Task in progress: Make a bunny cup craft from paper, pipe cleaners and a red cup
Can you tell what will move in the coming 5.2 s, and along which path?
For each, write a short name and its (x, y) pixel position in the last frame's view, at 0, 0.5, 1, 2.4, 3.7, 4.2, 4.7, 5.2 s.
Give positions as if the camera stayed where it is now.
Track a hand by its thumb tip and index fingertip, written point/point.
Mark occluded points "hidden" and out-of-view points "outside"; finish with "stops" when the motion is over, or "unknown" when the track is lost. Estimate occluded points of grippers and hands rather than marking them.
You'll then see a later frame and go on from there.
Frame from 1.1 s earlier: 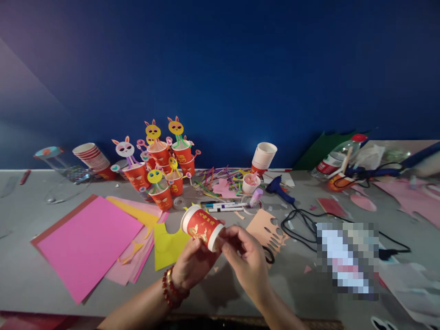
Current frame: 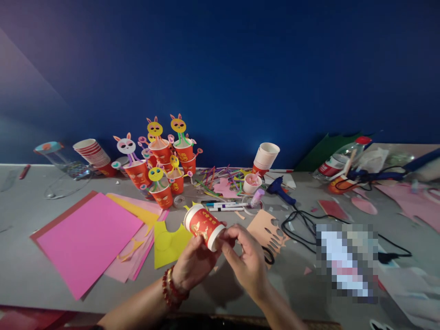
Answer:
red paper cup: (205, 227) (208, 228) (208, 227) (209, 229) (216, 234) (221, 243) (224, 247) (223, 243)
left hand: (201, 232)/(221, 224) (202, 231)/(221, 227) (201, 226)/(219, 227) (206, 230)/(218, 231) (208, 228)/(226, 234) (224, 258)/(218, 223) (221, 251)/(226, 231) (214, 239)/(220, 222)
right hand: (224, 239)/(223, 245) (225, 243)/(221, 245) (226, 244)/(220, 246) (227, 249)/(221, 249) (249, 247)/(245, 253) (230, 259)/(232, 233) (235, 250)/(229, 233) (235, 249)/(230, 235)

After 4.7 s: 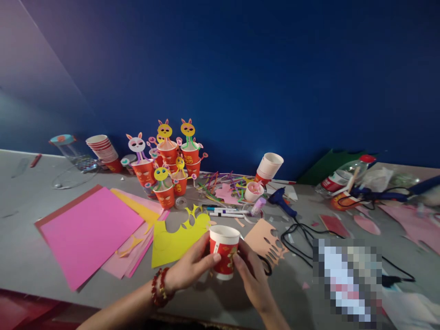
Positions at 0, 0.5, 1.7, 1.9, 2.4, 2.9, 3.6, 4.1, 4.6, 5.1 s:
red paper cup: (223, 251) (222, 247) (212, 238) (206, 239) (206, 239) (204, 236) (209, 246) (210, 245) (213, 249) (215, 247)
black-handled scissors: (258, 259) (258, 259) (252, 257) (254, 257) (259, 258) (250, 254) (234, 262) (236, 262) (239, 260) (254, 259)
left hand: (220, 255)/(226, 236) (214, 242)/(220, 226) (206, 240)/(212, 223) (198, 231)/(213, 230) (193, 226)/(217, 228) (192, 224)/(214, 227) (201, 239)/(222, 240) (204, 238)/(224, 242) (208, 246)/(222, 246) (210, 245)/(217, 227)
right hand: (234, 255)/(229, 238) (234, 254)/(230, 240) (256, 268)/(257, 262) (259, 267)/(260, 262) (267, 269)/(265, 259) (266, 268)/(252, 254) (248, 267)/(231, 253) (250, 263)/(232, 249) (233, 256)/(225, 244) (252, 252)/(245, 250)

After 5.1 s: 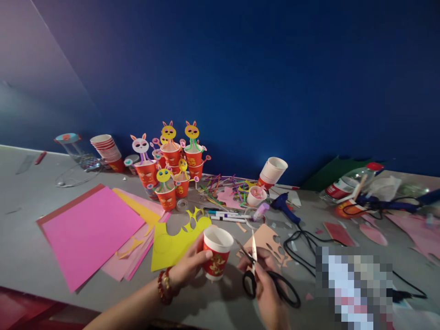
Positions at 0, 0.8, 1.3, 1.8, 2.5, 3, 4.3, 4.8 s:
red paper cup: (217, 253) (216, 250) (214, 249) (209, 250) (208, 259) (212, 261) (216, 257) (216, 258)
black-handled scissors: (258, 269) (248, 269) (246, 267) (247, 266) (260, 276) (251, 267) (253, 289) (253, 291)
left hand: (211, 251)/(219, 232) (220, 265)/(219, 226) (217, 260)/(216, 230) (210, 254)/(216, 234) (200, 252)/(220, 252) (204, 256)/(220, 236) (211, 252)/(211, 256) (210, 254)/(212, 259)
right hand: (255, 260)/(247, 257) (234, 248)/(233, 250) (234, 248)/(232, 248) (239, 252)/(232, 246) (238, 253)/(229, 251) (227, 253)/(225, 246) (235, 273)/(229, 271) (236, 274)/(229, 273)

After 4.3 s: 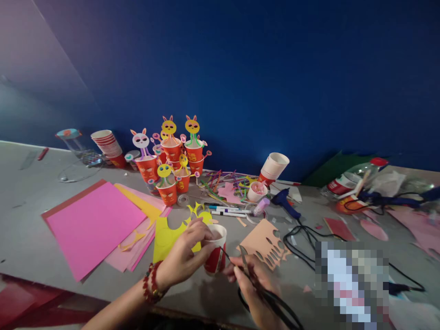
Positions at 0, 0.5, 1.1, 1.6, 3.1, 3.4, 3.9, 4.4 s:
red paper cup: (216, 249) (216, 250) (214, 248) (209, 235) (205, 221) (212, 220) (219, 211) (216, 213)
black-handled scissors: (252, 280) (252, 282) (251, 279) (245, 268) (238, 256) (238, 259) stops
left hand: (211, 244)/(211, 249) (210, 247)/(212, 251) (210, 250)/(219, 250) (212, 245)/(218, 248) (208, 236)/(216, 237) (209, 235)/(213, 236) (206, 232)/(211, 236) (203, 223)/(203, 227)
right hand: (235, 265)/(229, 264) (236, 266)/(229, 265) (235, 265)/(227, 267) (234, 255)/(227, 255) (230, 239)/(224, 253) (227, 240)/(222, 252) (222, 241)/(216, 252) (221, 242)/(216, 253)

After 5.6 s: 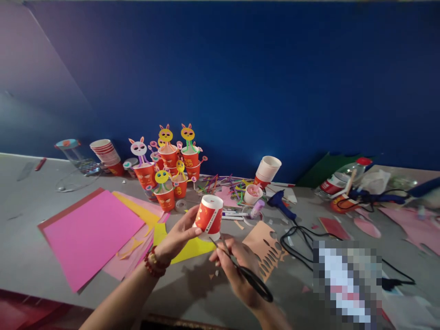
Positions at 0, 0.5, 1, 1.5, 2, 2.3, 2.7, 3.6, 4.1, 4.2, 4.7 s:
red paper cup: (209, 216) (198, 227) (199, 233) (199, 241) (203, 250) (206, 249) (208, 248) (207, 247) (206, 252) (206, 254) (203, 257)
black-handled scissors: (237, 266) (237, 259) (240, 265) (244, 272) (244, 265) (243, 262) (245, 261) (243, 257) (244, 260) (244, 261) (250, 276)
left hand: (201, 228)/(207, 207) (201, 246)/(197, 226) unknown
right hand: (220, 249)/(215, 259) (222, 243)/(220, 257) (224, 249)/(216, 248) (224, 257)/(220, 264) (228, 251)/(227, 262) (229, 244)/(224, 246) (229, 245)/(224, 248) (229, 242)/(224, 247) (229, 248)/(226, 255) (229, 250)/(226, 259) (232, 258)/(217, 260)

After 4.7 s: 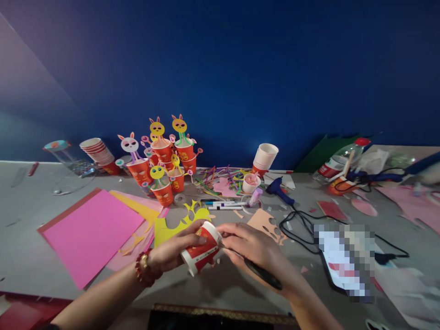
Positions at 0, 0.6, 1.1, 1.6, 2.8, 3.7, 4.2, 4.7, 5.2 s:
red paper cup: (202, 248) (199, 253) (195, 258) (195, 254) (194, 250) (193, 250) (193, 255) (192, 256) (202, 228)
black-handled scissors: (249, 263) (244, 271) (244, 285) (241, 273) (237, 262) (234, 261) (237, 278) (241, 275) (248, 247)
left hand: (208, 239)/(214, 225) (205, 238)/(213, 241) (203, 244)/(212, 250) (205, 244)/(208, 241) (203, 248)/(207, 229) (202, 248)/(207, 231) (204, 250)/(210, 235) (203, 246)/(209, 242) (192, 261)/(205, 207)
right hand: (230, 247)/(216, 250) (226, 248)/(211, 249) (222, 259)/(216, 267) (221, 257)/(220, 268) (220, 249)/(217, 259) (218, 247)/(216, 260) (217, 255)/(214, 268) (218, 262)/(214, 265) (229, 235)/(226, 239)

